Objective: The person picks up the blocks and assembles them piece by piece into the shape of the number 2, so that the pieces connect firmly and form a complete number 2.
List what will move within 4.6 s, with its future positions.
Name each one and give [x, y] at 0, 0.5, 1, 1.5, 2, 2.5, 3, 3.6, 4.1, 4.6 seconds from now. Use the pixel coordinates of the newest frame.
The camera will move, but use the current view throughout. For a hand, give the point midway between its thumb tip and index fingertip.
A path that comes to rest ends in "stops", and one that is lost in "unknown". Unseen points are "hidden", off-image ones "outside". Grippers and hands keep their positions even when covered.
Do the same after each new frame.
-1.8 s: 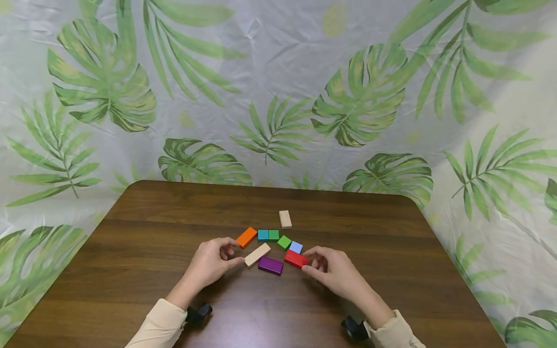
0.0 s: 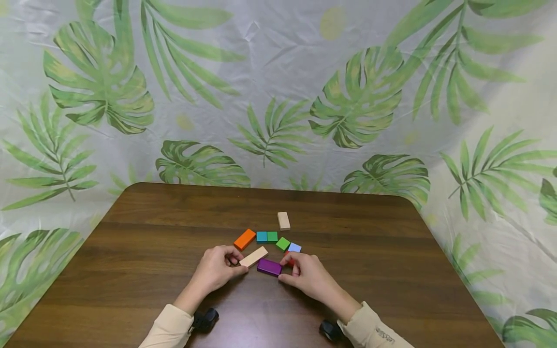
long natural wood block: [253, 257] [247, 260] [244, 263] [244, 266] [245, 269] [246, 279] stops
purple rectangular block: [270, 268] [269, 267] [269, 267] [272, 268] [273, 268] [274, 268] [275, 268] [280, 275] [276, 281] [276, 282]
left hand: [249, 265] [244, 268] [240, 270] [239, 271] [239, 273] [239, 280] stops
right hand: [283, 270] [283, 270] [283, 270] [285, 271] [286, 271] [287, 271] [288, 271] [294, 276] [291, 281] [290, 281]

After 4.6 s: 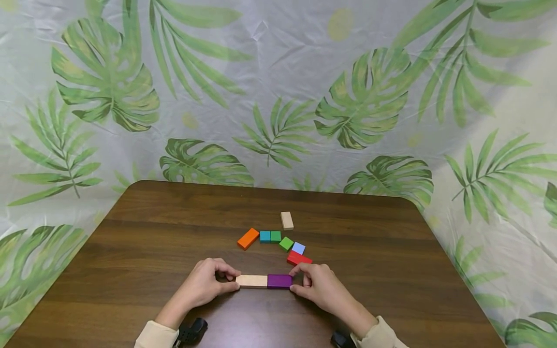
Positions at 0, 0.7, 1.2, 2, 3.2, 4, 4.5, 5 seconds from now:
red rectangular block: [299, 259] [299, 259] [299, 259] [299, 259] [298, 261] [291, 263] [277, 260] [265, 259]
right hand: [294, 281] [294, 281] [293, 282] [294, 281] [312, 264] [305, 263] [290, 259] [278, 256]

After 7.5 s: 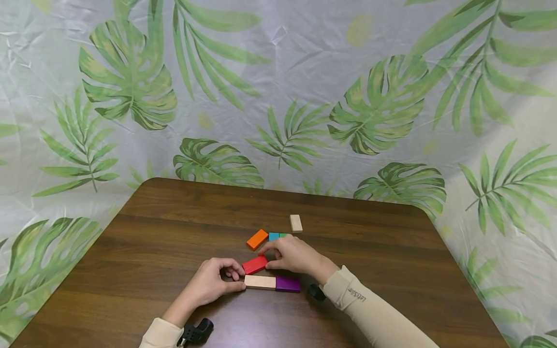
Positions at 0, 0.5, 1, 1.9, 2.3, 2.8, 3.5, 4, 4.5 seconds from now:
orange rectangular block: [257, 239] [257, 239] [257, 239] [262, 238] [268, 238] [274, 242] [278, 249] [276, 254] [275, 255]
right hand: [266, 260] [270, 244] [262, 238] [268, 236] [275, 236] [281, 240] [284, 248] [284, 252] [282, 253]

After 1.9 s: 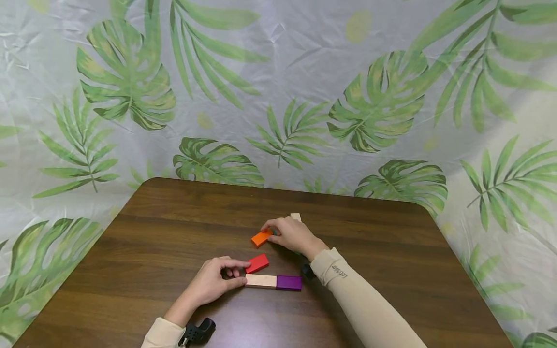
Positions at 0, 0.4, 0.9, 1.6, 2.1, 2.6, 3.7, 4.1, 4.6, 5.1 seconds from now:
orange rectangular block: [262, 237] [268, 237] [275, 240] [278, 248] [277, 253] stops
light green square block: hidden [302, 253] [310, 257] hidden hidden hidden hidden hidden hidden [314, 258]
light blue square block: hidden [313, 259] [319, 263] hidden hidden hidden hidden hidden hidden [325, 264]
right hand: [269, 235] [275, 235] [282, 238] [285, 247] [285, 251] [283, 251] [282, 251] [282, 251] [282, 251] [289, 242]

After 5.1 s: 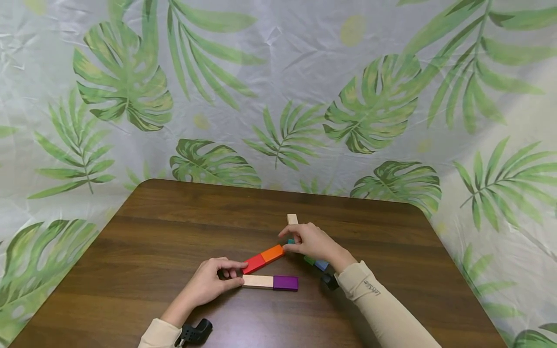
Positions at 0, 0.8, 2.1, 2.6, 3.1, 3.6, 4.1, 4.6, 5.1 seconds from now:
right hand: [285, 243] [297, 244] [290, 243] [290, 243] [290, 243] [290, 242] [297, 237] [310, 239] [311, 240]

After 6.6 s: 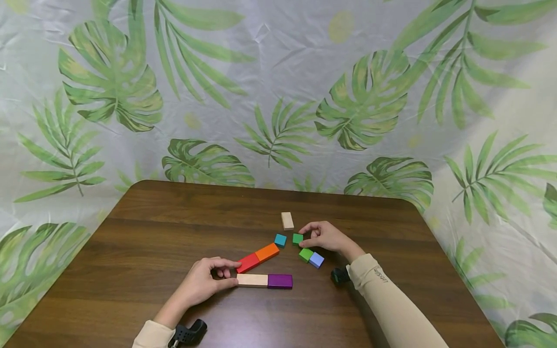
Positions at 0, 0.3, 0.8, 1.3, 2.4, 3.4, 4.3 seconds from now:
dark green square block: [298, 239] [295, 236] [288, 232] [287, 227] [282, 227] [278, 228] [278, 228]
right hand: [303, 239] [301, 238] [293, 232] [292, 228] [287, 226] stops

